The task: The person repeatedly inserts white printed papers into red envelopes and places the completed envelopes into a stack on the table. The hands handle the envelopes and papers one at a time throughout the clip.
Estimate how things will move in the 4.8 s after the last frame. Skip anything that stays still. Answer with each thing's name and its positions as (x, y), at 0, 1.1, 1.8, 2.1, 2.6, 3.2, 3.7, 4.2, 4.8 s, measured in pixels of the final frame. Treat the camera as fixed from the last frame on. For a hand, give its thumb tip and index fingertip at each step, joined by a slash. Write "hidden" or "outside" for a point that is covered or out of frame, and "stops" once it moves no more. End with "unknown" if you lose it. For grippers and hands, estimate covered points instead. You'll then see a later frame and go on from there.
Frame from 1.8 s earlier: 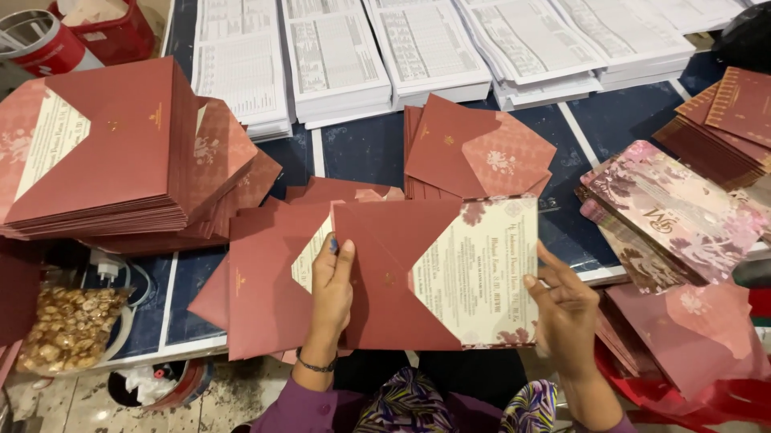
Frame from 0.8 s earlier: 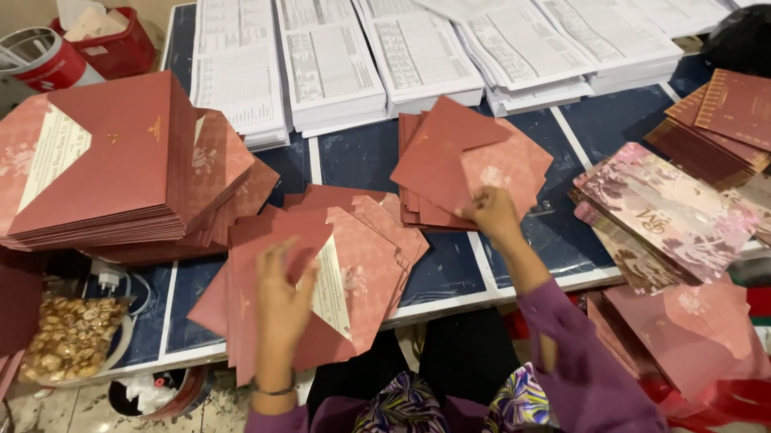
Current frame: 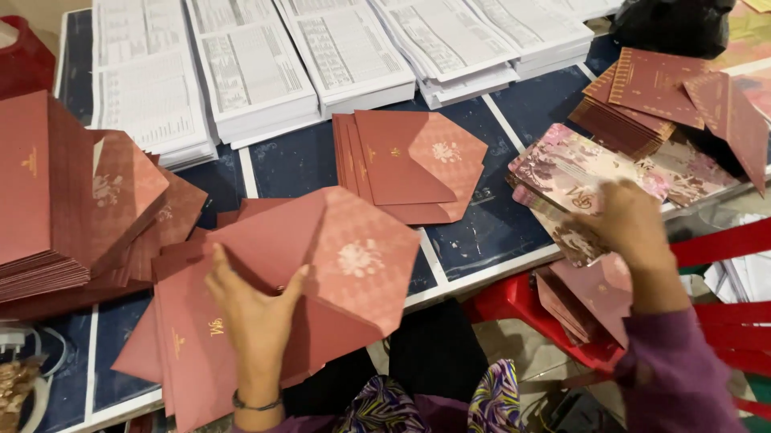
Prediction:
red envelope: (316, 274) (323, 284) (324, 289) (326, 293) (244, 302) (203, 329) stops
white printed floral card: (588, 183) (623, 159) (433, 260) (404, 268) (280, 282) (261, 292) stops
red envelope: (416, 156) (416, 156) (416, 156) (416, 156) (416, 156) (370, 258) (390, 264) (306, 270) (344, 267)
white printed floral card: hidden hidden (587, 188) (587, 188) (587, 188) (587, 188) (587, 188) (581, 188) (457, 260)
left hand: (305, 267)/(214, 246) (325, 265)/(238, 242) (350, 269)/(257, 232) (352, 274)/(261, 239) (261, 283)/(160, 252) (361, 259)/(287, 219) (381, 263)/(301, 219) (296, 259)/(206, 244) (352, 254)/(260, 228)
right hand: (559, 215)/(596, 193) (646, 227)/(686, 189) (493, 269)/(496, 239) (456, 283)/(449, 264) (418, 215)/(434, 197) (403, 295)/(397, 285) (422, 310)/(425, 303) (599, 207)/(595, 206) (506, 268)/(522, 230)

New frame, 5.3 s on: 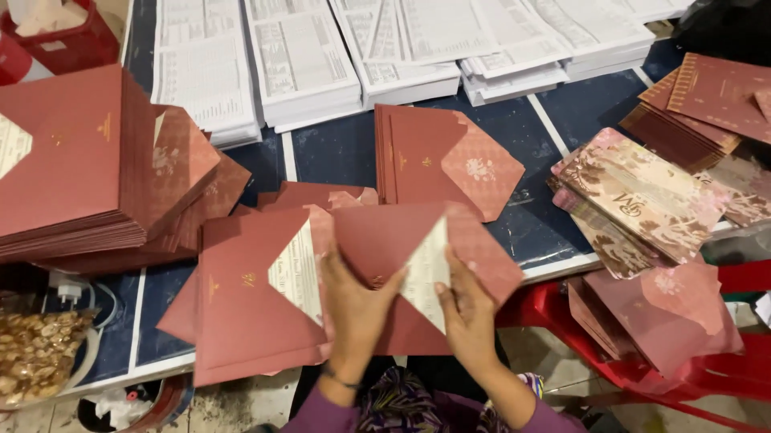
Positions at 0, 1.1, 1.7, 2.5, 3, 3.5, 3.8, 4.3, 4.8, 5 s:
red envelope: (410, 279) (263, 274) stops
white printed floral card: (428, 274) (298, 249) stops
red envelope: (448, 160) (449, 267) (428, 249) (349, 250) (480, 198) (446, 192) (424, 207) (431, 246) (365, 263) (344, 269)
white printed floral card: (642, 195) (642, 195) (642, 195) (641, 188) (652, 183) (705, 166) (538, 224) (473, 251) (411, 256) (395, 270)
left hand: (406, 268)/(333, 232) (410, 257)/(352, 211) (384, 239)/(325, 204) (343, 238)/(335, 220) (422, 186)/(378, 164) (421, 184)/(349, 148) (428, 203)/(350, 162) (438, 240)/(362, 200) (299, 264)/(261, 236) (330, 275)/(311, 251)
right hand: (435, 283)/(445, 249) (446, 338)/(459, 331) (658, 170)/(656, 155) (613, 239)/(629, 212) (629, 227)/(630, 228) outside/(766, 208) (581, 254)/(603, 219) (491, 269)/(492, 273) (437, 272)/(444, 240) (429, 277)/(431, 252)

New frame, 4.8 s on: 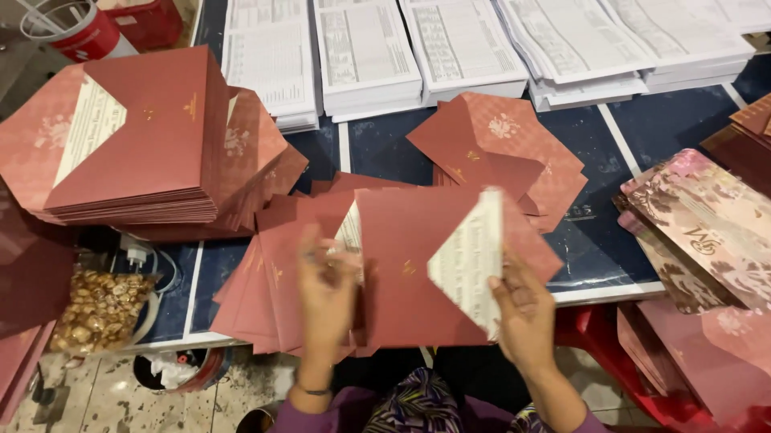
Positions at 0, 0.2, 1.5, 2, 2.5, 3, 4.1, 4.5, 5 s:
red envelope: (440, 267) (430, 272) (340, 263) stops
white printed floral card: (470, 262) (454, 274) (365, 249) stops
red envelope: (482, 144) (482, 144) (488, 151) (495, 168) (386, 273) (382, 274) (419, 255) (415, 260) (462, 273)
white printed floral card: (711, 223) (711, 223) (711, 223) (711, 223) (711, 223) (721, 217) (495, 277) (476, 274) (469, 283)
left hand: (355, 258)/(319, 226) (383, 271)/(363, 245) (337, 351)/(338, 268) (393, 288)/(381, 249) (338, 266)/(322, 239) (383, 263)/(320, 219) (418, 247)/(340, 207) (412, 251)/(337, 214) (448, 264)/(377, 222)
right hand: (489, 280)/(498, 248) (479, 285)/(483, 259) (491, 220)/(499, 196) (493, 242)/(489, 244) (646, 241)/(692, 231) (712, 249)/(707, 257) (546, 295)/(568, 259) (522, 289)/(539, 256) (475, 294)/(496, 262)

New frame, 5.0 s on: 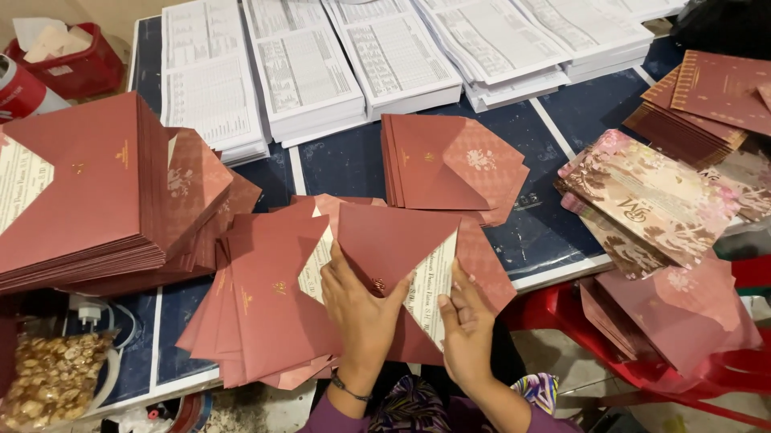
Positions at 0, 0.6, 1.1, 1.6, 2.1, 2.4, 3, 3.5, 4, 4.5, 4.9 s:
red envelope: (410, 283) (297, 289) (272, 299) (272, 299) (272, 299) (272, 299) (272, 299) (272, 299) (272, 299) hidden hidden
white printed floral card: (431, 289) (311, 289) (305, 290) (305, 290) (305, 290) (305, 290) (305, 290) (305, 290) (305, 290) hidden hidden
red envelope: (455, 162) (455, 162) (426, 250) (383, 259) (362, 263) (365, 266) (384, 280) (396, 270) (442, 291) (298, 290) (273, 300)
white printed floral card: (648, 196) (648, 196) (648, 196) (648, 196) (648, 196) (657, 188) (665, 187) (513, 268) (471, 287) (310, 281) (304, 284)
red envelope: hidden hidden (455, 160) (455, 160) (455, 160) (455, 160) (455, 160) (455, 160) (455, 160) (455, 160) (449, 212)
left hand: (408, 274)/(332, 244) (309, 265)/(214, 235) (426, 263)/(350, 212) (363, 255)/(292, 222) (338, 260)/(264, 234) (341, 262)/(273, 237) (363, 272)/(288, 240) (402, 260)/(320, 228) (439, 284)/(359, 246) (307, 273)/(215, 238) (390, 265)/(330, 227)
right hand: (439, 298)/(455, 264) (462, 217)/(484, 187) (441, 326)/(446, 316) (647, 188)/(675, 171) (619, 215)/(657, 185) (622, 229)/(645, 230) (701, 205)/(691, 193) (573, 276)/(584, 246) (490, 295)/(494, 268) (461, 211)/(481, 182) (456, 258)/(462, 243)

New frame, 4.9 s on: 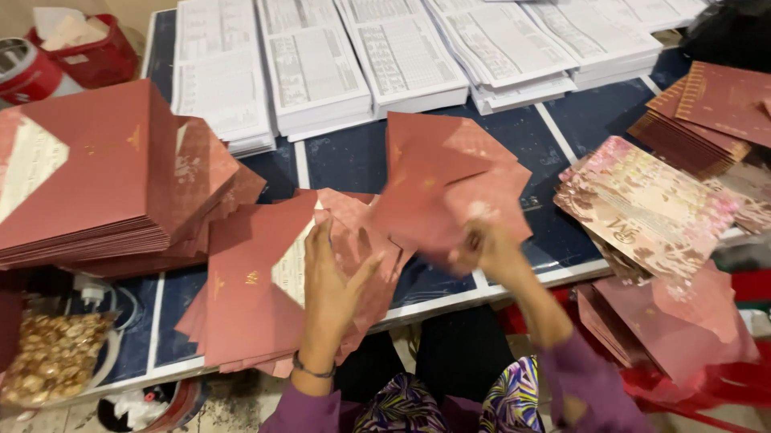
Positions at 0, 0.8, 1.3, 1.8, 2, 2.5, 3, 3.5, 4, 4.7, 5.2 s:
red envelope: (448, 210) (421, 251) (408, 233) (321, 251) (217, 253) (311, 273) (394, 261) (396, 249) (394, 253) (392, 254) (325, 251)
white printed floral card: (647, 207) (647, 207) (647, 207) (647, 207) (647, 207) (647, 207) (662, 201) (501, 258) (481, 259) (451, 256) (344, 245)
red envelope: hidden hidden (480, 265) (420, 231) (449, 222) (473, 157) stops
left hand: (387, 257)/(330, 218) (413, 248)/(352, 202) (358, 233)/(320, 212) (315, 243)/(316, 223) (305, 244)/(300, 225) (303, 245)/(273, 221) (384, 244)/(314, 211) (401, 237)/(325, 209) (401, 243)/(326, 211) (401, 252)/(325, 211) (322, 253)/(238, 221)
right hand: (453, 256)/(460, 242) (433, 318)/(441, 301) (464, 288)/(463, 264) (492, 272)/(487, 257) (520, 262)/(516, 248) (562, 215)/(583, 198) (695, 231)/(690, 233) (546, 287)/(567, 252) (530, 282)/(550, 252) (483, 274)/(499, 245) (459, 228)/(475, 225)

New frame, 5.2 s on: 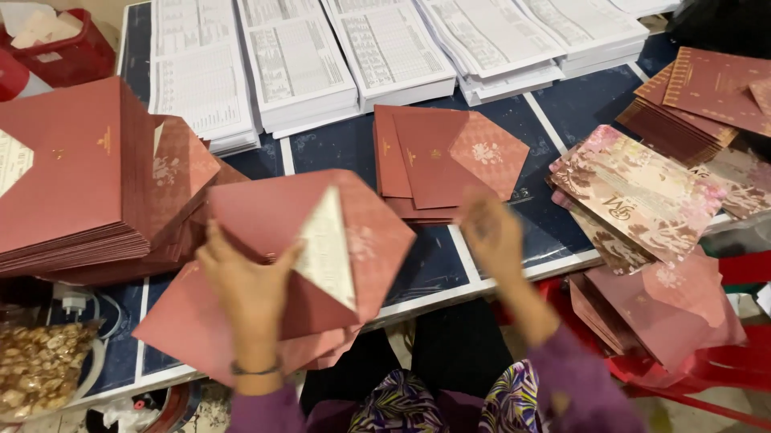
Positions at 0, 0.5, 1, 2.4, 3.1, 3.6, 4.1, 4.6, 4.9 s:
red envelope: (307, 253) (283, 274) (286, 285) (263, 279) (263, 279) (263, 279) (263, 279) hidden hidden
white printed floral card: (326, 247) (309, 254) (308, 276) (302, 258) (302, 258) (302, 258) (302, 258) hidden hidden
red envelope: (458, 156) (467, 168) (455, 191) (392, 256) (398, 259) (423, 254) (428, 262) (331, 249) (279, 260)
white printed floral card: (636, 192) (636, 192) (636, 192) (636, 192) (639, 177) (570, 235) (494, 266) (360, 242) (300, 246)
left hand: (305, 254)/(216, 224) (294, 280)/(222, 247) (242, 294)/(225, 271) (378, 274)/(287, 237) (377, 258)/(297, 225) (417, 248)/(340, 212) (433, 261)/(361, 218) (325, 246)/(233, 223) (293, 254)/(219, 226)
right hand: (445, 223)/(461, 220) (480, 214)/(485, 208) (486, 222)/(490, 225) (417, 320)/(426, 328) (635, 218)/(637, 225) (608, 276)/(649, 248) (525, 292)/(547, 253) (479, 229)/(490, 204) (450, 195)/(477, 168)

